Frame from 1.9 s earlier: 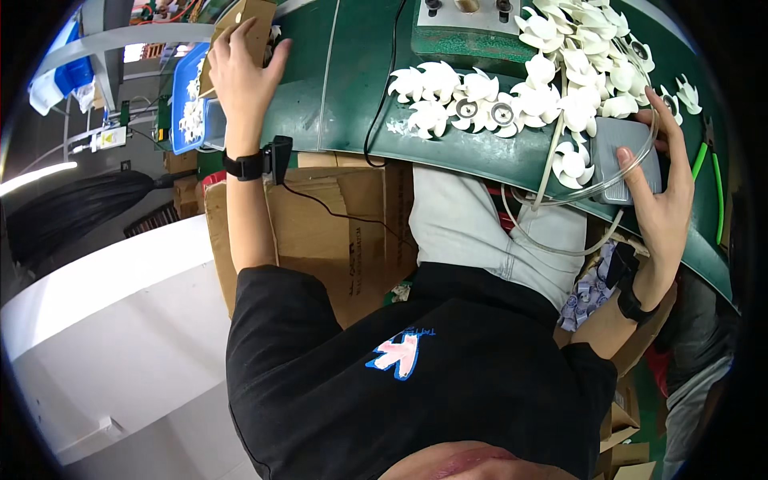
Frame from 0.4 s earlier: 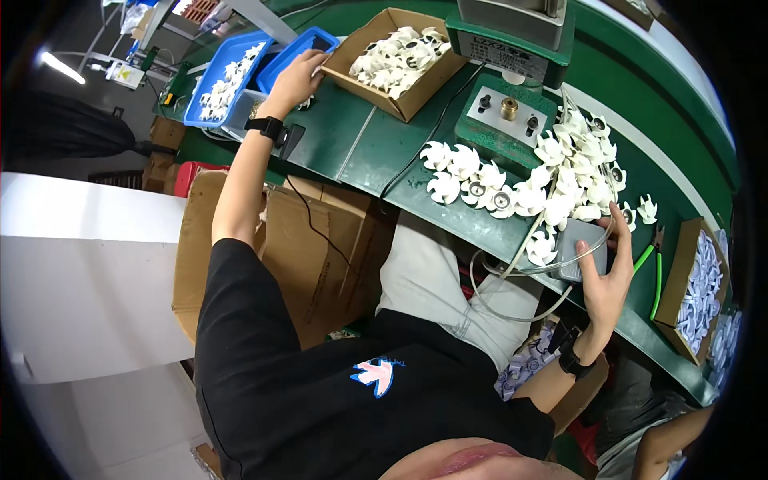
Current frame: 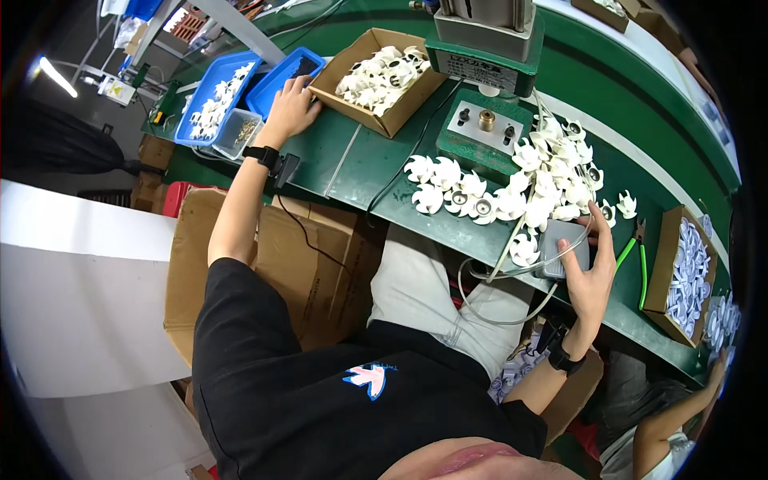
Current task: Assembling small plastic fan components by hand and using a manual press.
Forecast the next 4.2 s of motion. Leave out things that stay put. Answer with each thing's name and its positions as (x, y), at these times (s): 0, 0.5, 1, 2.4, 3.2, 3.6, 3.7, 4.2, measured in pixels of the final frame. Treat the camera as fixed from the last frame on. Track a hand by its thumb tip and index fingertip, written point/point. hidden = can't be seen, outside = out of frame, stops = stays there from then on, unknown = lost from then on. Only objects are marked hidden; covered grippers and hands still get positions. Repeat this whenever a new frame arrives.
white plastic fan impeller: hidden hidden (326, 132) (405, 160) (434, 226) (482, 193) (521, 137) (502, 114)
white plastic fan impeller: hidden hidden hidden (390, 184) (398, 275) (395, 267) (396, 258) (401, 258)
left hand: (317, 102)/(314, 84) (327, 116)/(311, 91) (331, 143)/(331, 120) (405, 135)/(423, 152) (420, 193)/(463, 242) (419, 183)/(465, 238) (419, 184)/(459, 239) (419, 234)/(438, 247)
right hand: (564, 241)/(590, 202) (564, 242)/(590, 202) (564, 241)/(589, 202) (582, 241)/(602, 219) (426, 243)/(440, 202) (469, 205)/(482, 163) (506, 157)/(521, 120) (489, 132)/(504, 103)

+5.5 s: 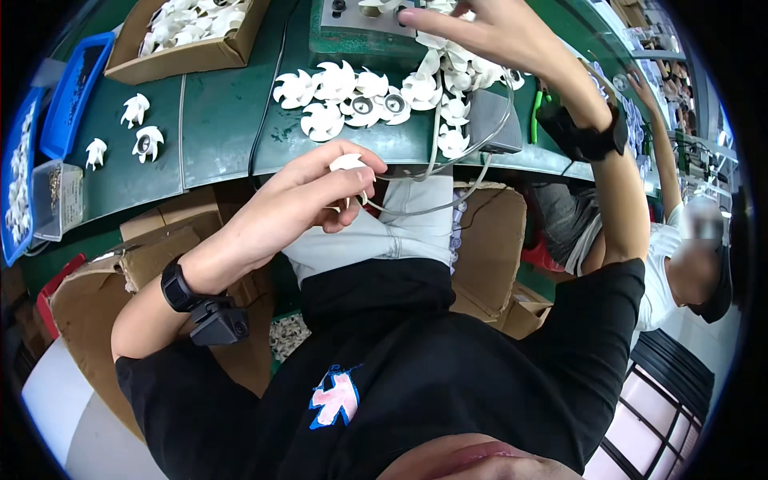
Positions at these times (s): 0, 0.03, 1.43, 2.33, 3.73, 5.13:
white plastic fan impeller: (349, 172) (347, 172) (354, 169) (387, 0) outside hidden
white plastic fan impeller: (136, 109) (136, 109) (136, 109) (136, 109) (186, 88) (429, 3)
left hand: (359, 172)/(380, 176) (360, 177)/(380, 174) (343, 179)/(368, 129) (337, 216)/(365, 129) (188, 104)/(179, 86) (336, 151)/(360, 111)
right hand: (412, 11)/outside (397, 11)/outside (372, 198)/(338, 151) (371, 13)/outside (361, 4)/outside (416, 22)/outside

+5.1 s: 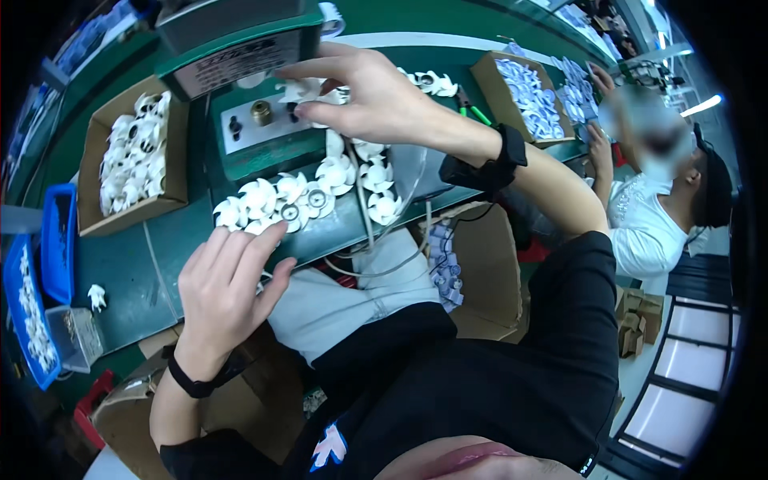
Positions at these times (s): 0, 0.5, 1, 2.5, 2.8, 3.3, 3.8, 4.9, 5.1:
white plastic fan impeller: (300, 90) (242, 106) (246, 111) (244, 109) (244, 116) (394, 74) hidden hidden hidden
white plastic fan impeller: hidden (259, 285) (264, 282) (258, 233) (269, 261) (257, 253) (227, 252) (281, 101) (263, 114)
left hand: (278, 262)/(278, 226) (275, 275)/(275, 242) (279, 272)/(278, 244) (262, 231)/(261, 201) (280, 259)/(284, 228) (270, 258)/(270, 223) (245, 249)/(218, 198) (297, 255)/(303, 203) (276, 263)/(280, 210)
right hand: (299, 113)/(275, 81) (246, 134)/(234, 101) (264, 135)/(239, 98) (262, 136)/(248, 83) (249, 138)/(245, 96) (372, 102)/(378, 64) (232, 275)/(222, 238) (285, 116)/(280, 83) (265, 125)/(276, 115)

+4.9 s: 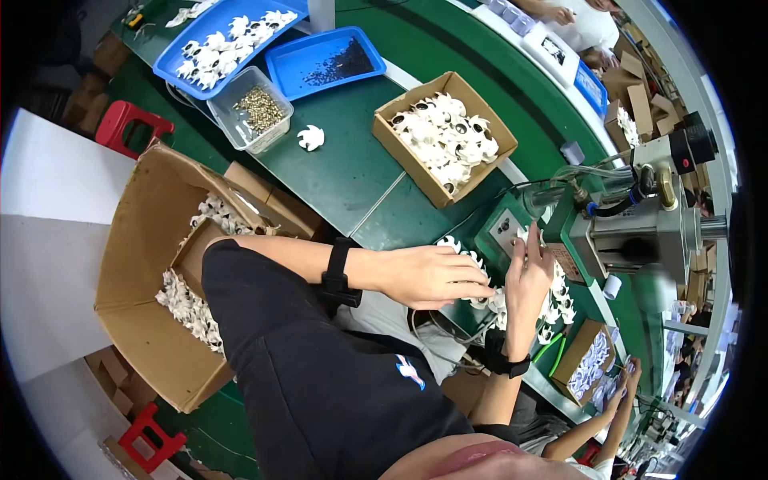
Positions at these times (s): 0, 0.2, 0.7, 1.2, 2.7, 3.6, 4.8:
white plastic fan impeller: (526, 236) (512, 227) (511, 229) (511, 229) hidden hidden hidden
white plastic fan impeller: (311, 138) (311, 138) (311, 138) (311, 138) hidden (451, 251) (525, 234)
left hand: (448, 301)/(489, 294) (436, 291)/(479, 283) (431, 281)/(471, 272) (431, 273)/(469, 264) (325, 129)/(310, 120) (452, 267)/(474, 228) (453, 266)/(475, 258)
right hand: (518, 244)/(534, 226) (507, 233)/(513, 233) (532, 299)/(559, 292) (524, 299)/(551, 291) (546, 309)/(557, 297) (437, 275)/(453, 248) (554, 301)/(566, 289)

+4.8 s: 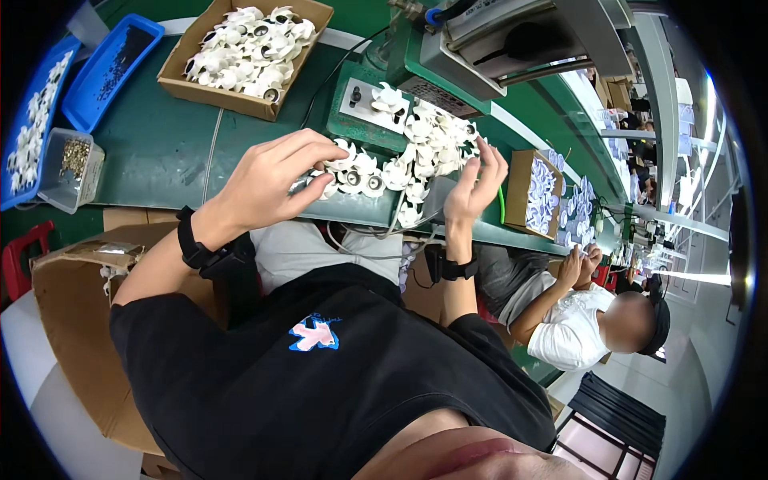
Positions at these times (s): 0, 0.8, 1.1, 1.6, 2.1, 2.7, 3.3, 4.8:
white plastic fan impeller: (386, 100) (398, 97) (478, 155) (480, 183) (472, 187) stops
white plastic fan impeller: (324, 182) (324, 182) (324, 182) (325, 178) (343, 200) (314, 181) (286, 146) hidden
left hand: (322, 176)/(340, 155) (322, 195)/(323, 163) (316, 194)/(315, 169) (319, 190)/(324, 162) (338, 209)/(360, 181) (311, 192)/(316, 166) (308, 139)/(304, 140) (296, 171)/(318, 147)
right hand: (467, 155)/(476, 137) (385, 97)/(395, 79) (488, 146)/(483, 132) (497, 192)/(482, 170) (390, 217)/(382, 190) (485, 190)/(477, 179) (486, 193)/(476, 182) (473, 192)/(465, 189)

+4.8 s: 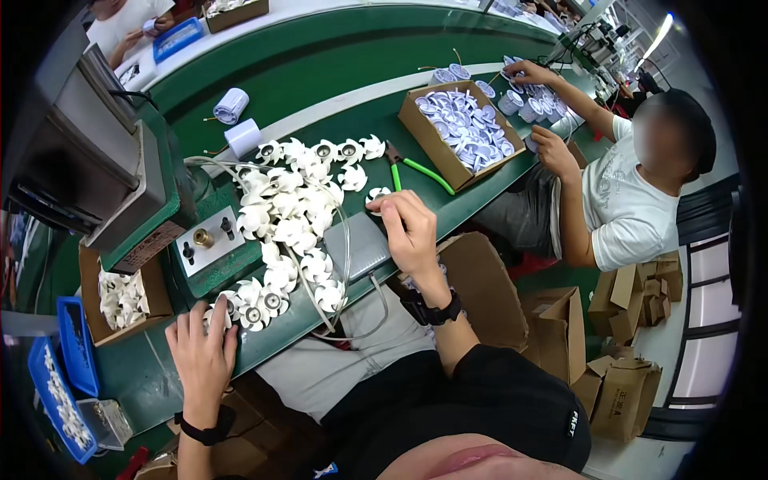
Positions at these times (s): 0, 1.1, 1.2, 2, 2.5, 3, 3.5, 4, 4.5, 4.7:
white plastic fan impeller: hidden (197, 353) (200, 355) (206, 349) (207, 354) (194, 350) (157, 339) (127, 325) (105, 314) hidden
white plastic fan impeller: (217, 317) (194, 322) (198, 325) (202, 313) (210, 308) (193, 303) (137, 304) (82, 309) (95, 293) (123, 286)
left hand: (225, 329)/(217, 302) (169, 310)/(206, 305) (171, 311)/(212, 306) (180, 305)/(215, 294) (179, 313)/(215, 284) (166, 309)/(201, 284) (129, 315)/(132, 283) (83, 296)/(75, 281) (108, 291)/(91, 280) (139, 295)/(122, 284)
right hand: (384, 201)/(377, 205) (393, 198)/(379, 201) (393, 197)/(380, 201) (389, 190)/(388, 195) (406, 181)/(401, 180) (411, 186)/(406, 185) (404, 188)/(400, 187) (405, 188)/(400, 186) (401, 192)/(399, 193) (399, 192)/(397, 194)

